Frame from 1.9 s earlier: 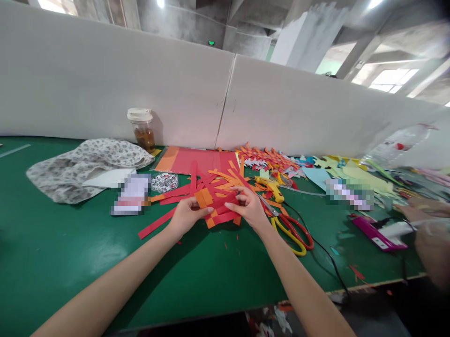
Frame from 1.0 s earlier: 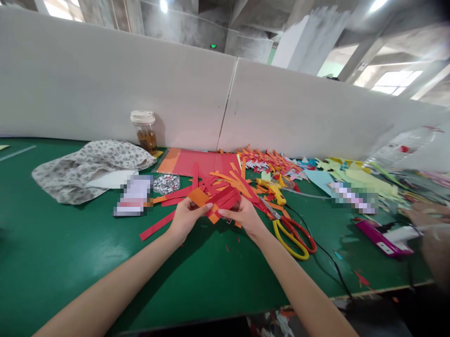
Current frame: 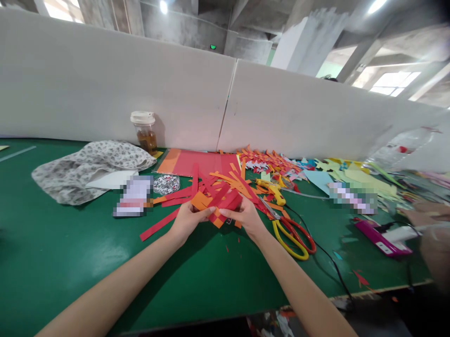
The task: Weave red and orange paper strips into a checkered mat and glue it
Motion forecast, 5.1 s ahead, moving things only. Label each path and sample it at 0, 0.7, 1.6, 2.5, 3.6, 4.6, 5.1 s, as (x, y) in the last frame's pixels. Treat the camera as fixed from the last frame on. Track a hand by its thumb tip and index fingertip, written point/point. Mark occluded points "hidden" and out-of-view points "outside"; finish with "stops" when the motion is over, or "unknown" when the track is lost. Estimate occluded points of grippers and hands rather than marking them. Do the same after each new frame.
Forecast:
red and orange woven paper mat: (217, 204) (220, 207) (219, 210) (187, 188) (206, 198) (211, 201) (210, 201)
left hand: (216, 208)/(214, 204) (216, 205)/(215, 204) (221, 213)/(219, 209) (191, 186)/(185, 185) (206, 198)/(203, 197) (209, 201)/(195, 198) (208, 201)/(200, 199)
right hand: (221, 210)/(225, 195) (224, 205)/(229, 193) (224, 204)/(227, 195) (238, 211)/(240, 190) (238, 195)/(238, 196) (226, 203)/(230, 208) (227, 201)/(229, 205)

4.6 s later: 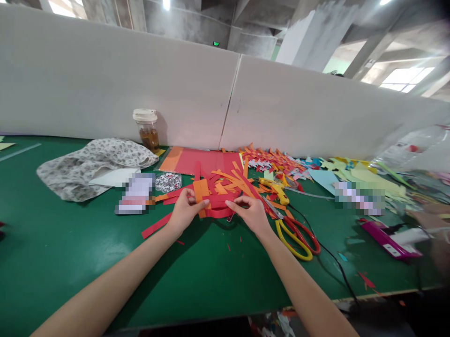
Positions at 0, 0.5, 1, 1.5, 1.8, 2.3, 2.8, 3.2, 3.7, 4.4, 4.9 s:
red and orange woven paper mat: (212, 199) (212, 199) (212, 199) (213, 198) (212, 199) (213, 199) (212, 198) (212, 195) (213, 196) (209, 195) (205, 193)
long orange paper strip: hidden hidden hidden hidden hidden hidden hidden (231, 192) (231, 192) (233, 195) (244, 186)
left hand: (211, 200)/(196, 196) (210, 200)/(201, 198) (208, 200)/(211, 195) (210, 208)/(213, 196) (210, 208)/(213, 197) (207, 210)/(214, 197) (214, 210)/(215, 197) (210, 203)/(211, 193) (213, 206)/(214, 194) (213, 204)/(206, 194) (206, 196)/(205, 191)
right hand: (228, 202)/(232, 207) (229, 200)/(231, 204) (230, 198)/(232, 201) (231, 200)/(230, 199) (230, 203)/(229, 194) (223, 208)/(226, 195) (222, 215)/(219, 191) (238, 196)/(237, 191) (230, 203)/(227, 198) (233, 200)/(236, 197) (243, 190)/(245, 194)

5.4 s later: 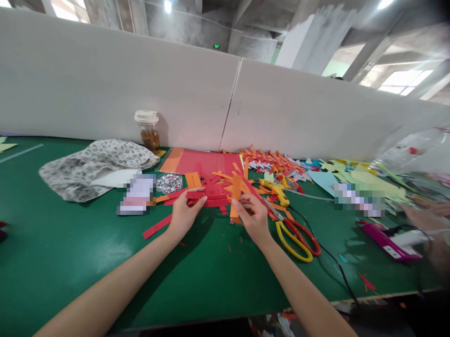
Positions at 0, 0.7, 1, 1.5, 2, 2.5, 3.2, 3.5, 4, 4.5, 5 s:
red and orange woven paper mat: (204, 193) (217, 196) (217, 199) (218, 200) (217, 199) (213, 194) (209, 191) (202, 188) (214, 193) (225, 199) (233, 196)
long orange paper strip: (236, 198) (225, 206) (224, 207) (225, 207) (223, 206) (214, 199) (213, 205) (209, 201) (233, 201) (220, 207) (219, 217)
left hand: (205, 197)/(203, 190) (217, 208)/(219, 197) (218, 207)/(219, 200) (218, 210)/(216, 209) (215, 211)/(218, 212) (211, 201)/(205, 203) (206, 195)/(197, 197) (203, 193)/(196, 195) (212, 209)/(211, 206) (217, 227)/(227, 195) (220, 222)/(222, 191)
right hand: (234, 202)/(238, 204) (223, 205)/(226, 208) (222, 205)/(225, 213) (223, 204)/(227, 216) (222, 205)/(226, 218) (219, 209)/(223, 219) (219, 210)/(226, 213) (216, 220)/(217, 215) (217, 215)/(219, 204) (218, 215)/(222, 202) (229, 199)/(228, 190)

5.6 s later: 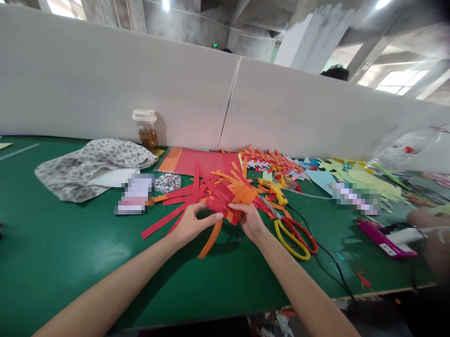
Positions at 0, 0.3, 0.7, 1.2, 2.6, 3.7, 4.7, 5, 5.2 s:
red and orange woven paper mat: (229, 199) (231, 199) (228, 198) (227, 200) (222, 201) (223, 200) (218, 210) (223, 202) (220, 202)
long orange paper strip: (215, 231) (235, 232) (226, 230) (214, 226) (221, 233) (236, 223) (232, 236) (232, 227) (219, 228)
left hand: (222, 214)/(220, 212) (227, 223)/(221, 210) (224, 216)/(218, 210) (220, 211)/(215, 214) (212, 199)/(206, 184) (208, 197)/(205, 206) (214, 206)/(208, 200) (214, 205)/(207, 198) (210, 202)/(205, 196)
right hand: (229, 204)/(228, 193) (228, 203)/(226, 194) (227, 203)/(225, 193) (225, 204)/(224, 193) (219, 211)/(216, 205) (224, 203)/(223, 199) (220, 207)/(219, 211) (228, 198)/(226, 199) (226, 200)/(223, 200)

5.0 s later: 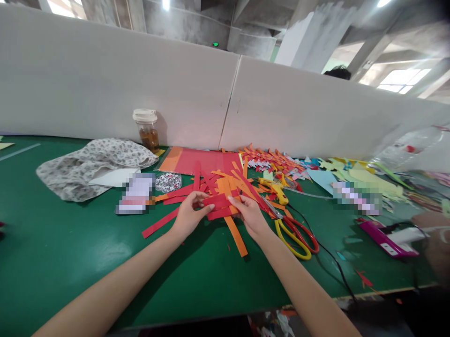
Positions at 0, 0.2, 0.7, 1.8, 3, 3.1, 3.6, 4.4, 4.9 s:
red and orange woven paper mat: (224, 201) (221, 201) (224, 199) (221, 201) (222, 202) (222, 202) (221, 202) (218, 207) (217, 211)
long orange paper strip: (233, 227) (219, 228) (218, 224) (220, 226) (219, 225) (219, 225) (219, 225) (219, 239) (220, 246)
left hand: (214, 205)/(208, 198) (211, 202)/(205, 196) (210, 201)/(208, 188) (205, 197)/(202, 199) (211, 200)/(208, 196) (213, 204)/(208, 197) (212, 202)/(208, 206) (217, 207)/(216, 207) (218, 206)/(209, 205)
right hand: (229, 197)/(226, 198) (227, 200)/(224, 199) (227, 199)/(225, 198) (225, 202)/(227, 207) (225, 203)/(235, 213) (225, 203)/(235, 213) (225, 203)/(238, 213) (220, 210)/(218, 210) (217, 216)/(216, 212)

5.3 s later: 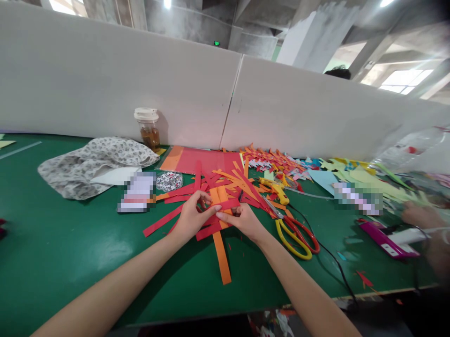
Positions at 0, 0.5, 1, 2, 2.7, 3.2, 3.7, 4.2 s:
red and orange woven paper mat: (217, 211) (228, 196) (228, 195) (228, 198) (228, 196) (221, 199) (221, 203) (222, 208)
long orange paper strip: (220, 245) (220, 221) (220, 221) hidden (217, 223) (217, 200) (216, 200) (218, 204)
left hand: (219, 205)/(210, 202) (215, 203)/(210, 203) (215, 203)/(209, 208) (231, 242)/(237, 219) (215, 214)/(224, 215) (217, 205)/(209, 188) (220, 206)/(212, 192) (222, 207)/(214, 203)
right hand: (217, 216)/(215, 214) (230, 197)/(227, 198) (231, 197)/(227, 199) (231, 198)/(231, 193) (231, 199)/(231, 194) (222, 210)/(220, 201) (224, 207)/(222, 198) (226, 204)/(225, 201)

